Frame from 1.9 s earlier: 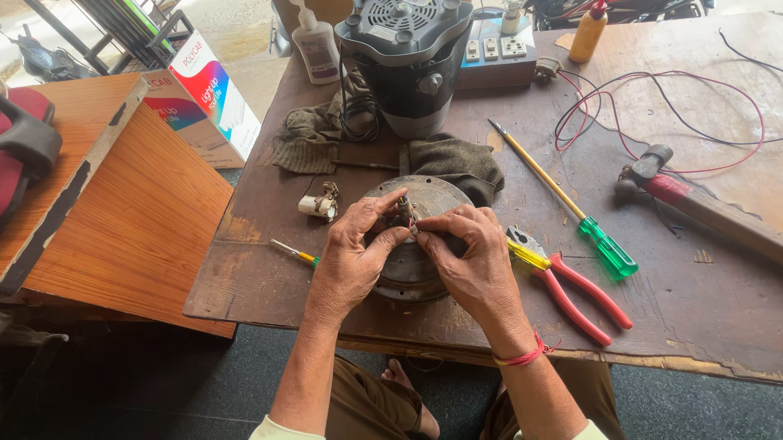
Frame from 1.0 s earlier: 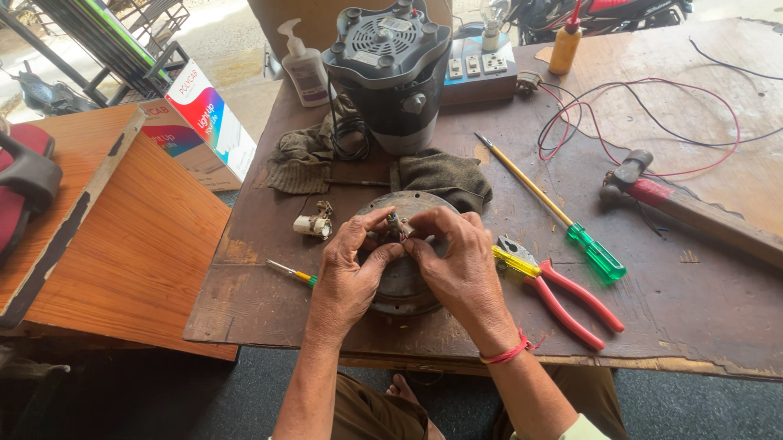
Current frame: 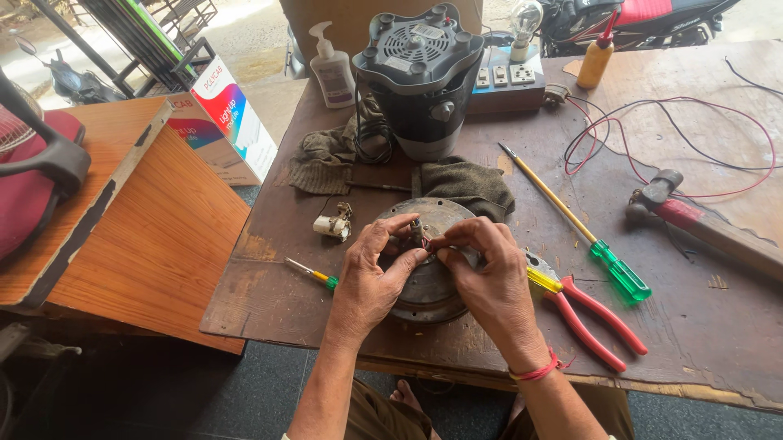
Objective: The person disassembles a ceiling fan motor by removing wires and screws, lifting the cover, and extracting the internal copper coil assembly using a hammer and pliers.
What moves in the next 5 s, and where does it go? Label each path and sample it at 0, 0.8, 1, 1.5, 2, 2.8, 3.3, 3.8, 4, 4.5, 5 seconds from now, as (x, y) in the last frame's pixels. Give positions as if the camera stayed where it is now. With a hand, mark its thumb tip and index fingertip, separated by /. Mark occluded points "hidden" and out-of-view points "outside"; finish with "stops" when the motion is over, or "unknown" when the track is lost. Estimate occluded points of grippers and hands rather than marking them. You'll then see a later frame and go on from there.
short thin red motor lead wires: (426, 242) (421, 241) (418, 239) (410, 236) (421, 241) (433, 251) (429, 248) (434, 247) (433, 245) stops
left hand: (426, 254)/(415, 214) (422, 251)/(410, 214) (415, 248)/(408, 213) (403, 244)/(395, 213) (408, 247)/(402, 218) (417, 249)/(412, 225) (414, 244)/(418, 217) (428, 243)/(440, 220) (428, 241)/(438, 216) (426, 238)/(429, 217) (425, 238)/(426, 220)
right hand: (444, 253)/(450, 239) (435, 248)/(435, 235) (439, 249)/(435, 241) (429, 255)/(427, 240) (432, 257)/(428, 241) (451, 248)/(451, 239) (434, 261)/(436, 241) (445, 252)/(440, 237) (444, 249)/(436, 233) (445, 248)/(444, 236) (438, 243)/(440, 221)

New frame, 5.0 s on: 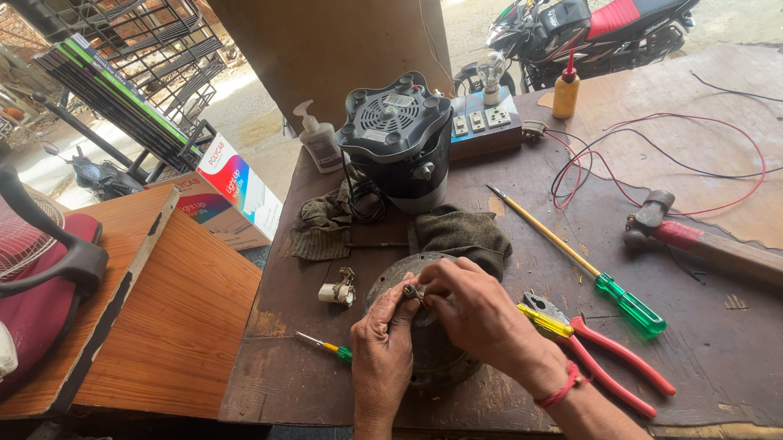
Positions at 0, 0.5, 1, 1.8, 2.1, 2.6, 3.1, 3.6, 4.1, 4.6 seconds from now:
left hand: (416, 297)/(415, 277) (413, 299)/(414, 279) (410, 301)/(411, 279) (413, 302)/(415, 281) (412, 306)/(411, 279) (410, 307)/(405, 278) (412, 307)/(407, 283) (413, 304)/(405, 282) (414, 303)/(410, 271) (414, 315)/(411, 309)
right hand: (428, 300)/(425, 279) (429, 303)/(428, 279) (442, 302)/(440, 288) (434, 312)/(431, 302) (443, 301)/(431, 292) (436, 307)/(428, 292) (427, 302)/(435, 283) (440, 298)/(434, 288) (431, 304)/(428, 293) (430, 306)/(423, 292)

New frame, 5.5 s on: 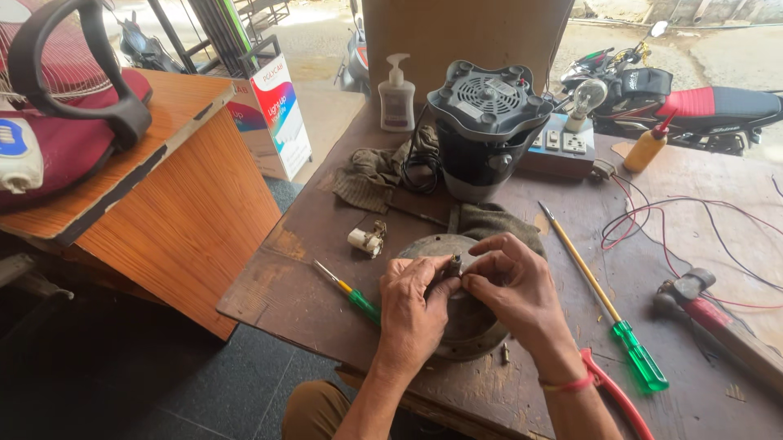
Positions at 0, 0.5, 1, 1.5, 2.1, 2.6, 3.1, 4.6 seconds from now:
right hand: (471, 280)/(472, 255) (473, 282)/(481, 253) (464, 279)/(467, 269) (465, 269)/(472, 257) (466, 287)/(474, 279) (466, 294)/(472, 280) (474, 278)/(478, 268) (470, 284)/(475, 268)

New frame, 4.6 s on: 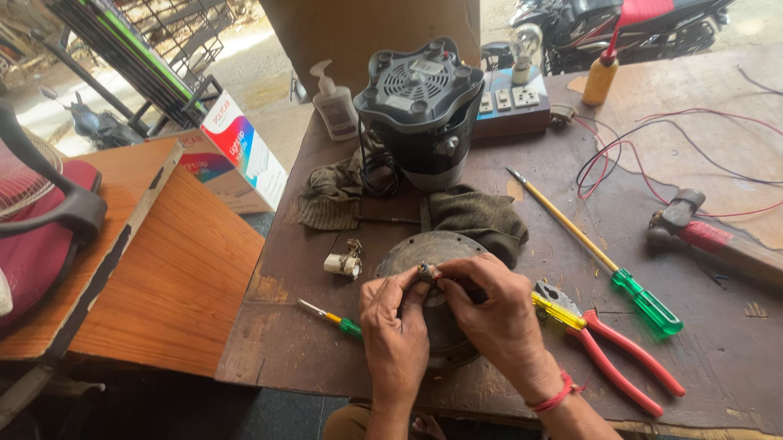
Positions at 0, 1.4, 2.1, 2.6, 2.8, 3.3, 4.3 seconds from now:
left hand: (424, 286)/(422, 270) (446, 307)/(431, 284) (414, 290)/(408, 278) (417, 284)/(417, 279) (424, 294)/(414, 281) (419, 294)/(413, 292) (421, 281)/(414, 286)
right hand: (445, 283)/(444, 266) (463, 295)/(455, 266) (460, 293)/(465, 262) (453, 286)/(453, 272) (432, 278)/(425, 264) (429, 279)/(425, 267) (435, 275)/(430, 260)

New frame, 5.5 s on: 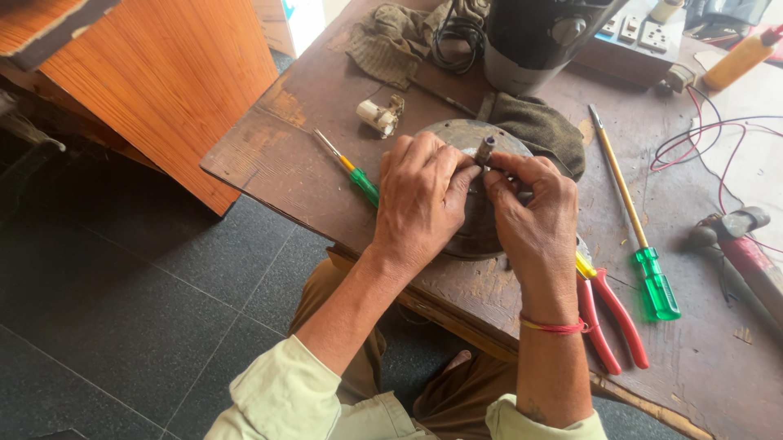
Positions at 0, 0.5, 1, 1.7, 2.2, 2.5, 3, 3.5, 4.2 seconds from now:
left hand: (476, 170)/(460, 163) (469, 172)/(463, 149) (467, 175)/(465, 169) (480, 174)/(469, 164) (480, 173)/(470, 166) (484, 174)/(475, 170) (470, 180)/(467, 170) (476, 189)/(478, 178) (475, 198)/(487, 183)
right hand: (490, 174)/(493, 152) (489, 177)/(494, 156) (489, 179)/(494, 158) (489, 170)/(494, 153) (498, 173)/(501, 158) (499, 178)/(499, 161) (498, 176)/(499, 160) (492, 193)/(493, 163) (496, 183)/(511, 183)

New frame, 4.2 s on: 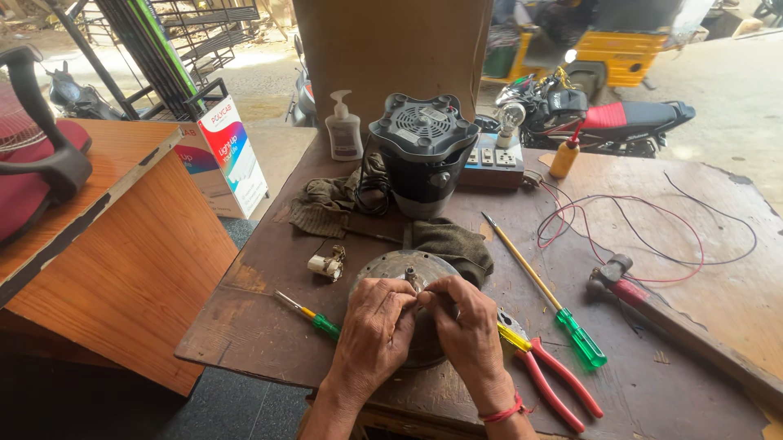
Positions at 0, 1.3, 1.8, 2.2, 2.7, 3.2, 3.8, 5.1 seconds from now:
left hand: (410, 311)/(414, 298) (396, 304)/(410, 288) (403, 297)/(402, 283) (406, 302)/(406, 290) (409, 301)/(407, 292) (408, 295)/(403, 291) (403, 293)/(400, 289) (411, 289)/(405, 288)
right hand: (422, 294)/(433, 292) (425, 294)/(425, 287) (420, 284)/(422, 267) (432, 291)/(432, 272) (427, 290)/(429, 268) (439, 273)/(437, 264) (421, 280)/(413, 260) (420, 277)/(416, 263)

